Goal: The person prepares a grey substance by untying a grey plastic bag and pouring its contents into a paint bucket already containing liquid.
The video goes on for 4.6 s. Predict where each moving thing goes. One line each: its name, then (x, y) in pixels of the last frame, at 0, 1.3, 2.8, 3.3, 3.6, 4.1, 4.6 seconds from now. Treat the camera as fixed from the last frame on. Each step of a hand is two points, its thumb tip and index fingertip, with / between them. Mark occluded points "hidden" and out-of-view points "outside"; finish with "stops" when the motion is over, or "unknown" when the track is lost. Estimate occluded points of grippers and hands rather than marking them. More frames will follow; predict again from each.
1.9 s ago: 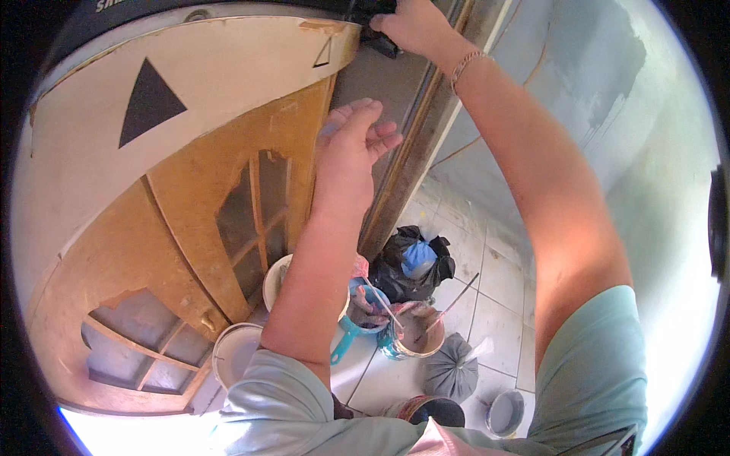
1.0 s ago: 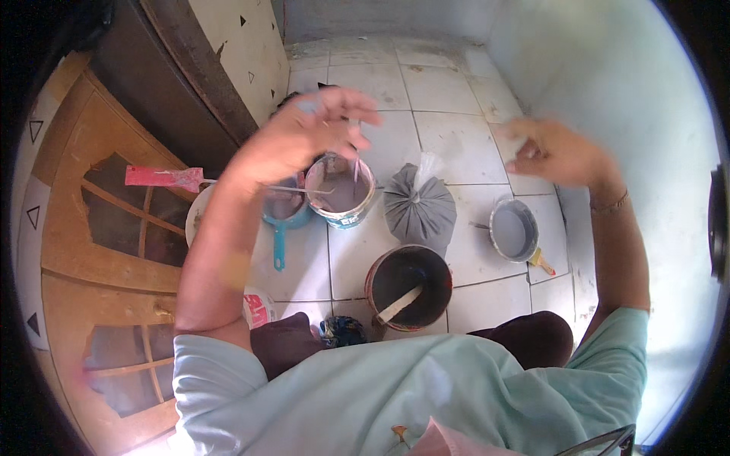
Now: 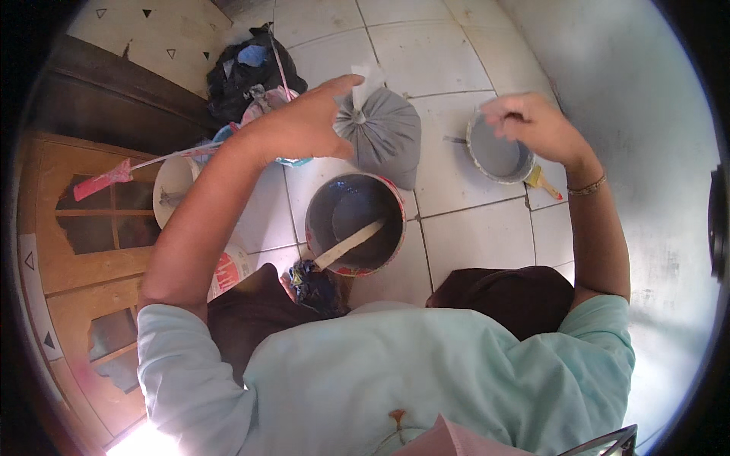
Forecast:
yellow paintbrush: (542, 182) (532, 180) (565, 125) (591, 120) (552, 130) (542, 123) (546, 136)
left hand: (352, 151)/(368, 79) (481, 163)/(461, 104) (517, 182)/(519, 112) (513, 179)/(504, 87) (521, 154)/(503, 83) (534, 136)/(488, 84) (515, 126)/(473, 76)
right hand: (504, 120)/(489, 109) (542, 193)/(541, 182) (585, 165)/(582, 136) (596, 163)/(601, 131) (565, 166)/(562, 134) (553, 160)/(550, 128) (550, 166)/(553, 140)

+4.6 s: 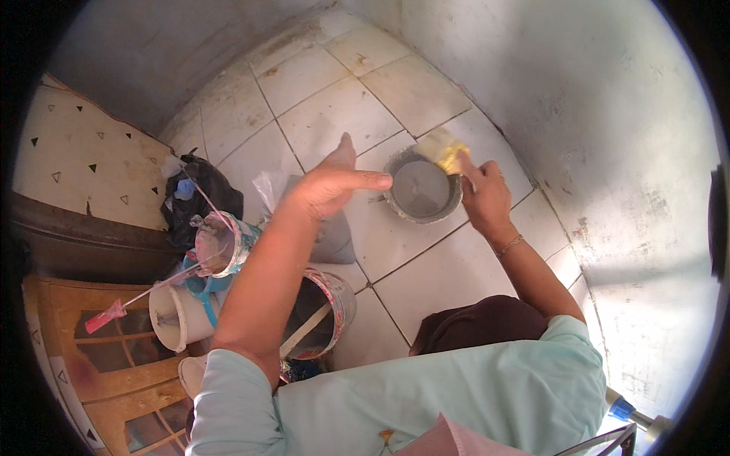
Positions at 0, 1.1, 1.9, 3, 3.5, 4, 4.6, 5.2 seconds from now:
yellow paintbrush: (451, 156) (484, 199) (472, 202) hidden (461, 201) stops
left hand: (383, 181)/(348, 141) (323, 169)/(316, 161) (289, 173)/(283, 168) (297, 226)/(280, 225) (294, 215)/(284, 216) (291, 217)/(284, 218) (289, 219)/(280, 221) (281, 214)/(278, 223)
right hand: (470, 183)/(461, 156) (497, 217)/(497, 203) (477, 219)/(483, 189) (348, 213)/(342, 201) (365, 256)/(368, 240) (354, 264)/(366, 254) (353, 257)/(359, 253) (363, 245)/(374, 245)

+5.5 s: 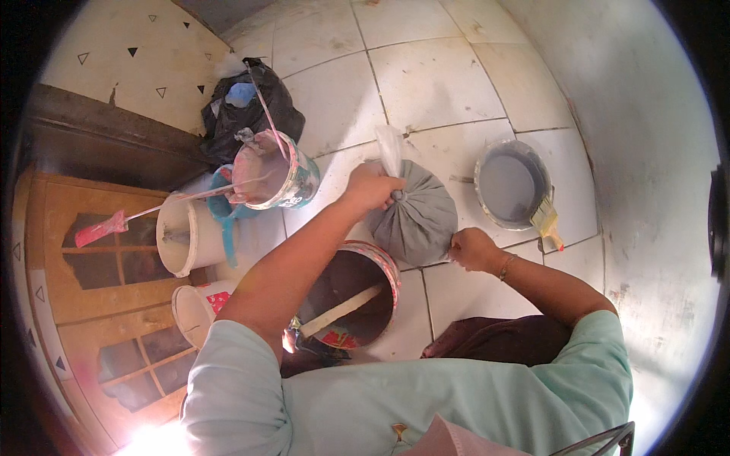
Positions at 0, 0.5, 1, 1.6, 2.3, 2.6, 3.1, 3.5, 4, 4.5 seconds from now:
left hand: (402, 180)/(392, 184) (406, 179)/(400, 190) (401, 181)/(391, 194) (399, 199)/(403, 184) (404, 191)/(398, 180) (410, 187)/(405, 175) (414, 189)/(410, 174) (415, 187)/(409, 175) (416, 187)/(413, 170) (410, 189)/(412, 174)
right hand: (449, 250)/(458, 253) (405, 208)/(409, 188) (403, 205)/(405, 188) (413, 209)/(417, 196) (408, 199)/(409, 188) (415, 193)/(417, 183) (420, 191)/(420, 179) (422, 189)/(423, 177) (454, 261)/(466, 243) (446, 265)/(460, 255)

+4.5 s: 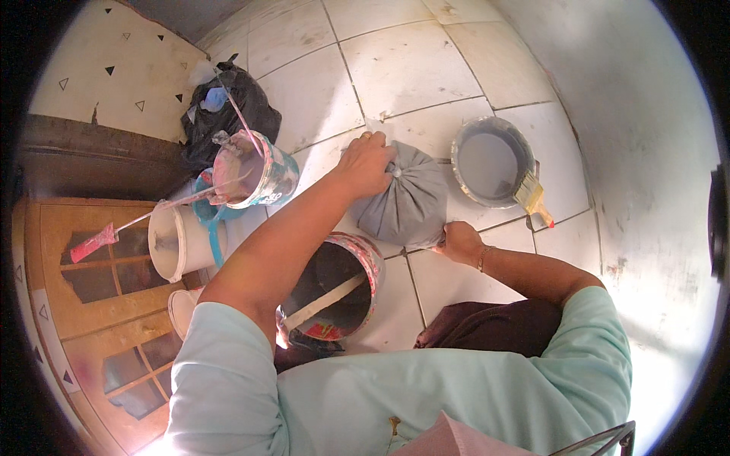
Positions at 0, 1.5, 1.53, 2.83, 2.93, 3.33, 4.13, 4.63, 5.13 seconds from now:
plastic bag of grey powder: (400, 196) (379, 163) (382, 155) (359, 215) (359, 217) (367, 215) (352, 219) (320, 218) (318, 220)
left hand: (386, 175)/(387, 160) (378, 183)/(363, 156) (379, 180)/(364, 151) (379, 196)/(375, 181) (374, 196)/(370, 184) (366, 197)/(357, 194) (340, 191)/(329, 190) (308, 188)/(299, 185) (305, 185)/(296, 180)
right hand: (433, 250)/(448, 239) (421, 149)/(436, 151) (423, 146)/(436, 149) (389, 185)/(396, 176) (385, 187)/(392, 178) (388, 194)/(382, 167) (361, 194)/(372, 189) (329, 191)/(340, 187) (327, 188)/(334, 183)

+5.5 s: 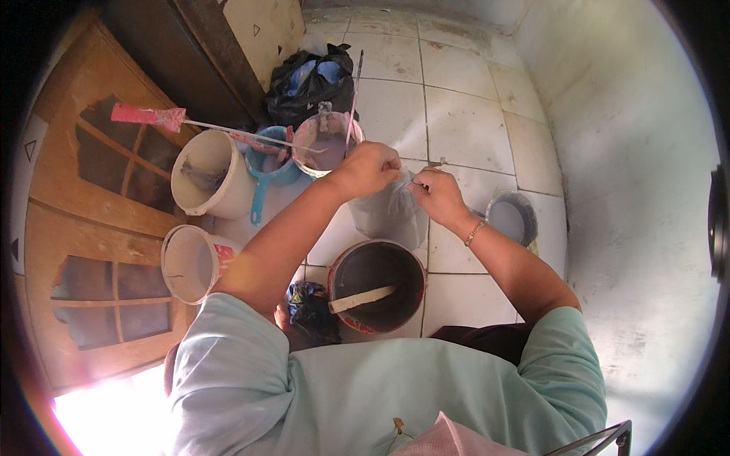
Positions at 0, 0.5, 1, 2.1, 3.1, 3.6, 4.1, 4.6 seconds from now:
red patterned bucket with dark interior: (376, 287) (376, 287) (376, 287) (376, 287) (376, 287) (376, 287) (376, 287) (390, 279)
left hand: (397, 178)/(391, 170) (399, 168)/(390, 166) (400, 168)/(395, 167) (402, 170)/(400, 165) (401, 170)/(407, 161) (393, 173)/(397, 167) (387, 163)/(383, 165) (377, 154)/(371, 158)
right hand: (412, 189)/(417, 188) (401, 180)/(408, 177) (409, 174)/(412, 172) (412, 167)/(415, 164) (413, 168)/(415, 167) (412, 168)/(414, 167) (402, 202)/(418, 190) (433, 259)/(429, 257)

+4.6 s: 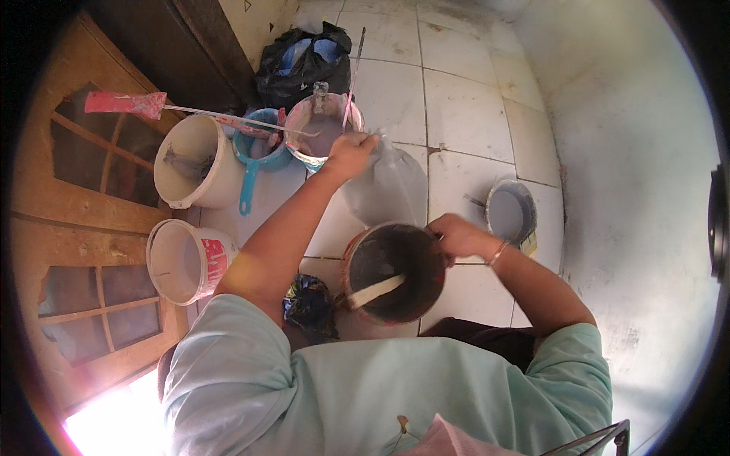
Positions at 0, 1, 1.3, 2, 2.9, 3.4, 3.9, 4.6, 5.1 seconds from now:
plastic bag of grey powder: (386, 186) (368, 225) (368, 222) (354, 214) (352, 214) (350, 215) (340, 224) (339, 226) (336, 229)
red patterned bucket with dark interior: (392, 274) (419, 144) (412, 142) (406, 143) stops
wooden stirring stick: (375, 291) (401, 131) (394, 131) (415, 135) (458, 98) (352, 115) stops
left hand: (378, 139)/(370, 142) (336, 214)/(327, 225) (331, 208)/(320, 220) (339, 192)/(329, 202) (332, 198)/(323, 202) (328, 199)/(314, 205) (330, 193)/(318, 201) (336, 196)/(325, 193) (339, 194)/(329, 190)
right hand: (435, 251)/(431, 249) (451, 151)/(449, 161) (449, 157)/(447, 163) (402, 132)/(415, 127) (494, 79)/(488, 83) (386, 117)/(397, 107) (335, 202)/(341, 198) (340, 198)/(348, 199) (343, 196)/(348, 197)

